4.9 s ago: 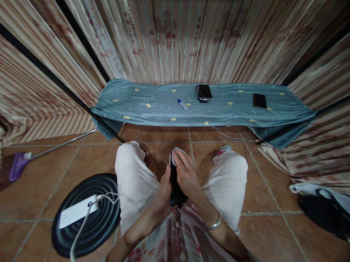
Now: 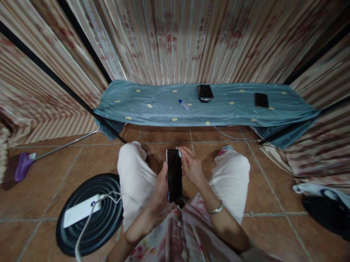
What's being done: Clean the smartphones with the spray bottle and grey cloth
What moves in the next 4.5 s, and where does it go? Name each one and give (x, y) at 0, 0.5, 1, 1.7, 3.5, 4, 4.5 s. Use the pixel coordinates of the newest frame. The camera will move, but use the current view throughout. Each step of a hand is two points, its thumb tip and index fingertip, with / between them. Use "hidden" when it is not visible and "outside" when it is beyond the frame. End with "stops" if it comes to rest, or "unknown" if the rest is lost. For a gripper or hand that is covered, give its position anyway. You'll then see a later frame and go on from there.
lilac smartphone: hidden (176, 173) (176, 170) (177, 159) (174, 175) (173, 178) (172, 180)
small grey cloth: (180, 153) (184, 156) (189, 159) (187, 159) (176, 147) (173, 149) (176, 154)
right hand: (183, 155)/(177, 148) (185, 154)/(181, 152) (186, 156)/(183, 158) (184, 155)/(181, 153) (178, 163)/(175, 146) stops

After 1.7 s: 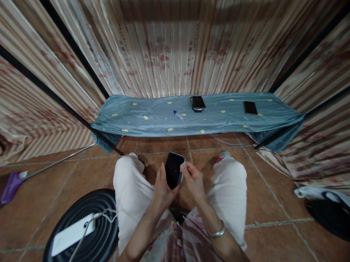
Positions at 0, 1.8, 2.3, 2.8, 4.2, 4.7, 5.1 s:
lilac smartphone: (174, 170) (171, 187) (170, 191) (168, 193) (164, 192) stops
small grey cloth: (183, 170) (171, 158) (169, 160) (172, 166) (170, 169) (170, 169) (162, 187)
left hand: (180, 183)/(165, 162) (167, 188)/(174, 190) (167, 187)/(178, 198) (167, 193)/(176, 196) (165, 194)/(173, 191) (161, 191)/(172, 193) unknown
right hand: (180, 166)/(178, 163) (174, 175)/(170, 158) (173, 174)/(169, 158) (174, 174)/(172, 159) (171, 177)/(169, 162) (171, 176)/(168, 161) (167, 197)/(158, 180)

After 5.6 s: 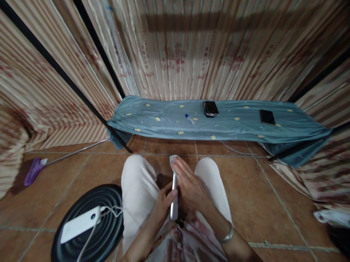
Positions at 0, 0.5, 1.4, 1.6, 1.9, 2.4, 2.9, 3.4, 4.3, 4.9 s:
lilac smartphone: (174, 189) (173, 191) (174, 187) (176, 188) (176, 188) (178, 190) (180, 192) (180, 192) (186, 195) (184, 192)
small grey cloth: (174, 160) (177, 164) (177, 163) (180, 159) (180, 161) (182, 171) (182, 163) (180, 162) (182, 164) (180, 172)
left hand: (177, 188)/(180, 186) (176, 191)/(182, 185) (171, 186)/(180, 181) (173, 188)/(180, 181) (176, 188)/(184, 183) (181, 194)/(184, 180) (181, 196)/(185, 186) (185, 194)/(186, 184) (190, 203)/(189, 183) (189, 201)/(179, 170)
right hand: (180, 176)/(171, 162) (179, 171)/(175, 159) (180, 178)/(175, 162) (182, 176)/(177, 160) (183, 179)/(177, 163) (186, 174)/(177, 167) (188, 174)/(179, 162) (186, 180)/(175, 167) (188, 167)/(182, 159) (184, 174)/(179, 165)

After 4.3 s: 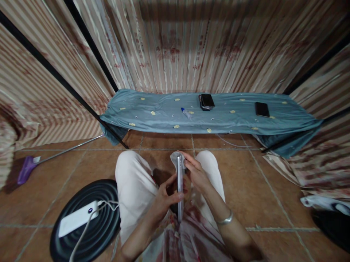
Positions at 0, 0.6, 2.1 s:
lilac smartphone: (180, 187) (178, 185) (168, 175)
small grey cloth: (176, 158) (174, 165) (182, 195)
left hand: (184, 195)/(184, 176) (183, 193)/(173, 164) (170, 170)/(166, 162)
right hand: (183, 160)/(177, 153) (178, 167)/(174, 159) (182, 190)/(173, 185)

